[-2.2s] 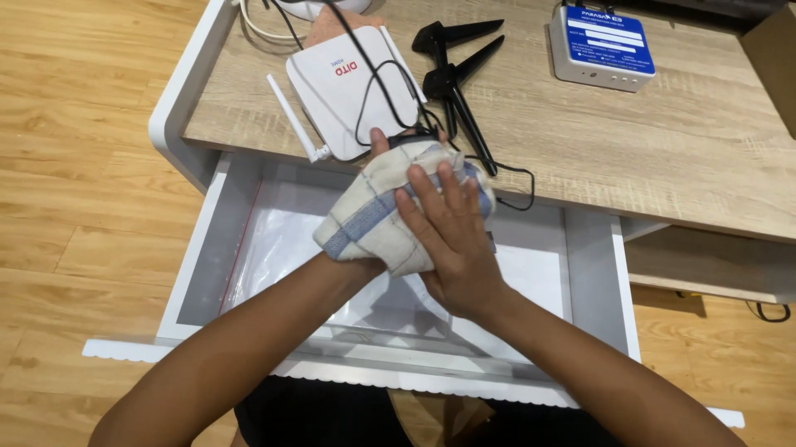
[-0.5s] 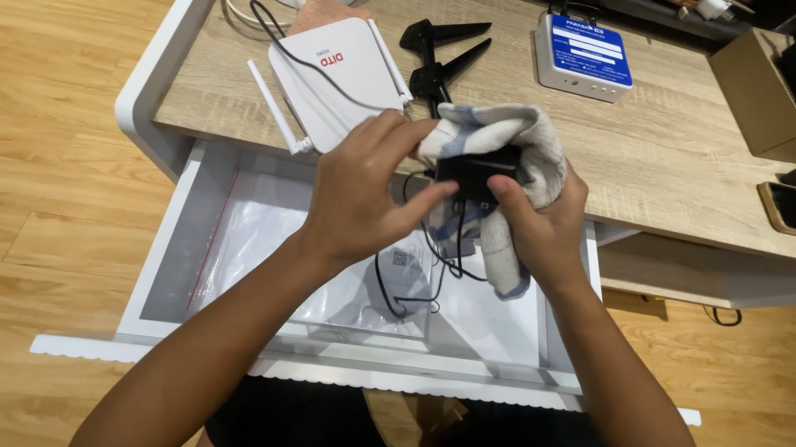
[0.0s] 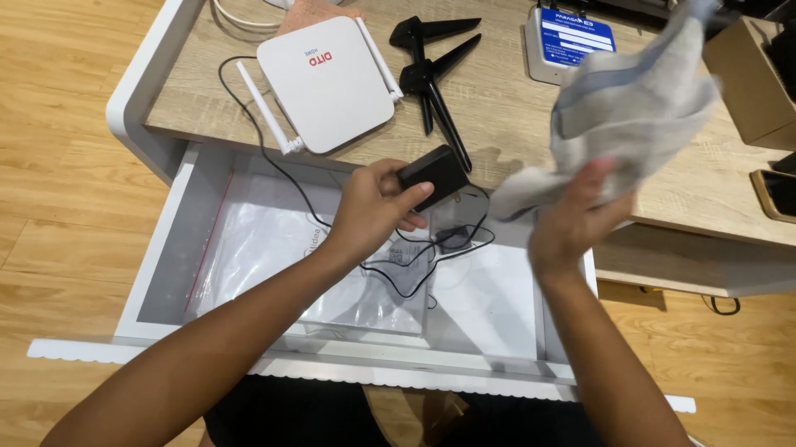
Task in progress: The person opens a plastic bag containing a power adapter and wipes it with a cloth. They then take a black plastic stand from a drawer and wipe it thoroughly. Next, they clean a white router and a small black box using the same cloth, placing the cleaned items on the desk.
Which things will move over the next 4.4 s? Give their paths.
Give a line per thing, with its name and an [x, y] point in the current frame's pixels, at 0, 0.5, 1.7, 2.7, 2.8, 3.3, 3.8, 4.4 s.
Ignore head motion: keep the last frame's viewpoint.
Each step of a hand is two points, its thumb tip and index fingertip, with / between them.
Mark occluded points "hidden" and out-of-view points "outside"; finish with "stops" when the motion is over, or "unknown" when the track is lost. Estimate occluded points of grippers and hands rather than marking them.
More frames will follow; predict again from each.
white and blue checked cloth: [622, 118] [465, 152] [480, 168] [497, 167] [498, 168] [480, 166] [489, 176] [459, 182]
black power adapter with cord: [433, 176] [450, 193] [433, 157] [442, 169] [445, 168] [432, 148] [436, 146] hidden
left hand: [431, 188]/[418, 173] [461, 207]/[453, 183] [429, 170]/[438, 179] [440, 184]/[453, 182] [437, 178]/[458, 192] [422, 158]/[442, 158] [423, 160]/[438, 152] [458, 233]/[452, 207]
right hand: [551, 177]/[558, 136] [517, 158]/[474, 163] [472, 169]/[471, 137] [480, 176]/[486, 164] [483, 181]/[487, 165] [455, 182]/[483, 140] [507, 148]/[505, 129] [475, 158]/[473, 202]

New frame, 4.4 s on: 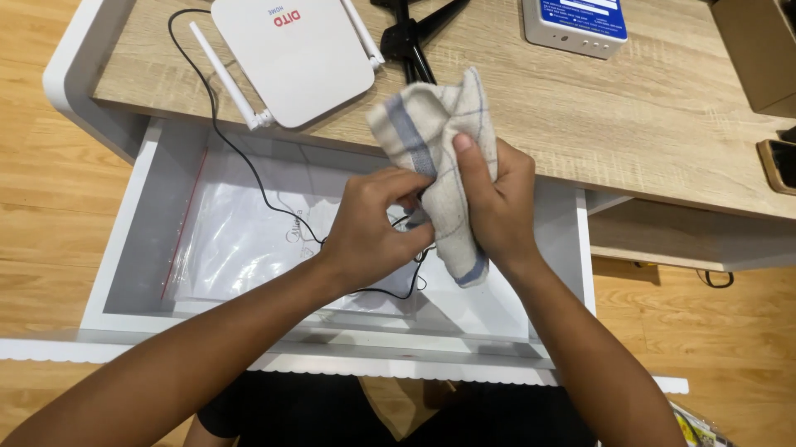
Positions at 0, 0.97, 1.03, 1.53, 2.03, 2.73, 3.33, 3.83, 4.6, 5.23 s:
white and blue checked cloth: [445, 161] [408, 213] [406, 216] [393, 239] [441, 175] [443, 184] [446, 185] [447, 189] [448, 256] [433, 251]
black power adapter with cord: hidden hidden hidden hidden outside [312, 44] [316, 58] [316, 69] [487, 27] [606, 80]
white DITO router: [294, 52] [294, 52] [294, 52] [294, 52] [294, 52] [294, 52] [310, 45] [306, 27] outside [608, 61]
left hand: [445, 218]/[439, 190] outside unknown
right hand: [463, 135]/[461, 184] [395, 218]/[390, 213] [394, 223]/[387, 213] [392, 233]/[369, 216] [451, 145]/[437, 140] [444, 164]/[434, 164] [444, 168]/[428, 157] [444, 169]/[427, 158] [425, 233]/[411, 205] [417, 228]/[411, 224]

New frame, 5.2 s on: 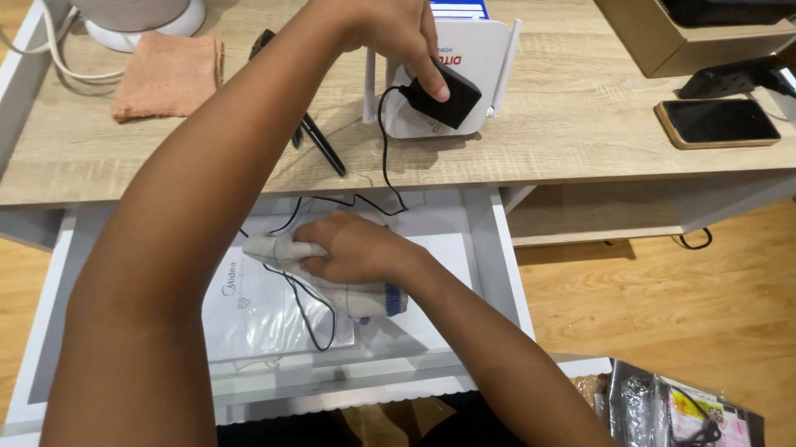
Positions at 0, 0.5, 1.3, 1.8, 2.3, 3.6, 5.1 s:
white and blue checked cloth: [330, 283] [326, 286] [315, 284] [315, 284] [316, 287] [354, 299] [499, 130]
black power adapter with cord: [445, 94] [441, 96] [450, 102] [448, 101] [432, 31] [374, 71] [354, 77]
white DITO router: [445, 77] [444, 90] [446, 106] [439, 108] [445, 112] stops
left hand: [446, 103]/[433, 71] [439, 93]/[431, 90] [454, 99]/[433, 98] [452, 96]/[424, 92] [398, 12]/[400, 24] [348, 78]/[326, 112] unknown
right hand: [306, 265]/[305, 262] [299, 267]/[297, 260] [297, 268]/[294, 261] [293, 268]/[298, 262] [298, 271]/[306, 268] [400, 294]/[379, 286] [532, 92]/[518, 88]

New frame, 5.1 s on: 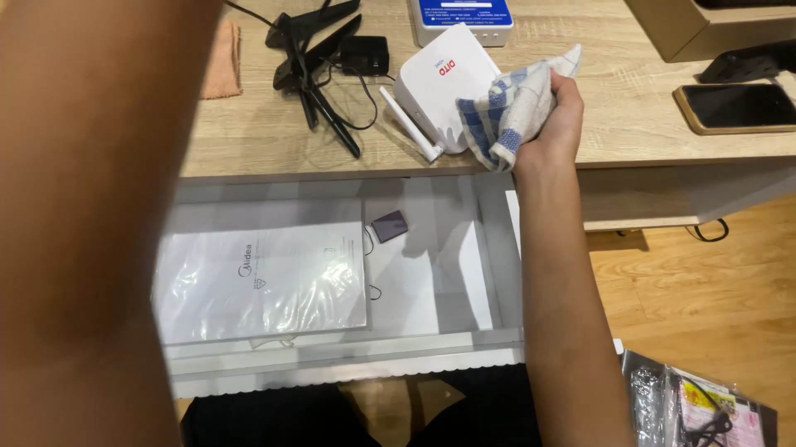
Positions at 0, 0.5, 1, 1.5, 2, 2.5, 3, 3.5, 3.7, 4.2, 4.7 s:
white and blue checked cloth: [512, 112] [505, 110] [492, 111] [502, 107] [493, 97] [414, 115] [381, 128] [350, 153] [309, 226] [360, 156] [348, 158]
orange Guitar matchbox: [389, 226] [389, 226] [389, 226] [389, 226] [410, 249] [332, 229] [302, 248] [291, 267] [268, 265] [291, 154] [234, 181]
right hand: [547, 72]/[532, 68] [542, 72]/[527, 72] [527, 72]/[509, 70] [541, 63]/[523, 64] [545, 52]/[522, 51] [440, 90]/[428, 96] [397, 109]/[399, 120] [352, 146]/[369, 157] [307, 256]/[292, 206] [329, 156]/[359, 121] [331, 159]/[360, 127]

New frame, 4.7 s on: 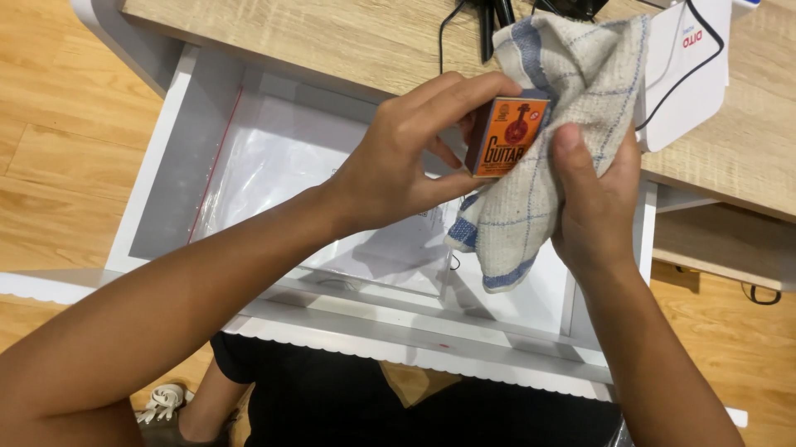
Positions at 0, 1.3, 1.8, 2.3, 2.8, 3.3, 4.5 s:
white and blue checked cloth: [566, 130] [516, 198] [483, 190] [585, 138] [483, 209] [500, 184] [497, 298]
orange Guitar matchbox: [507, 137] [513, 126] [483, 113] [461, 96] [460, 95] [485, 140] [583, 3]
left hand: [495, 172]/[514, 93] [504, 152]/[524, 68] [495, 166]/[495, 78] [447, 67]/[490, 85] [460, 105]/[474, 64] [507, 174]/[520, 104] [414, 211]/[416, 220]
right hand: [568, 129]/[584, 91] [557, 138]/[537, 99] [513, 159]/[522, 97] [606, 148]/[661, 86] [520, 178]/[500, 135] [538, 145]/[525, 77] [477, 260]/[474, 263]

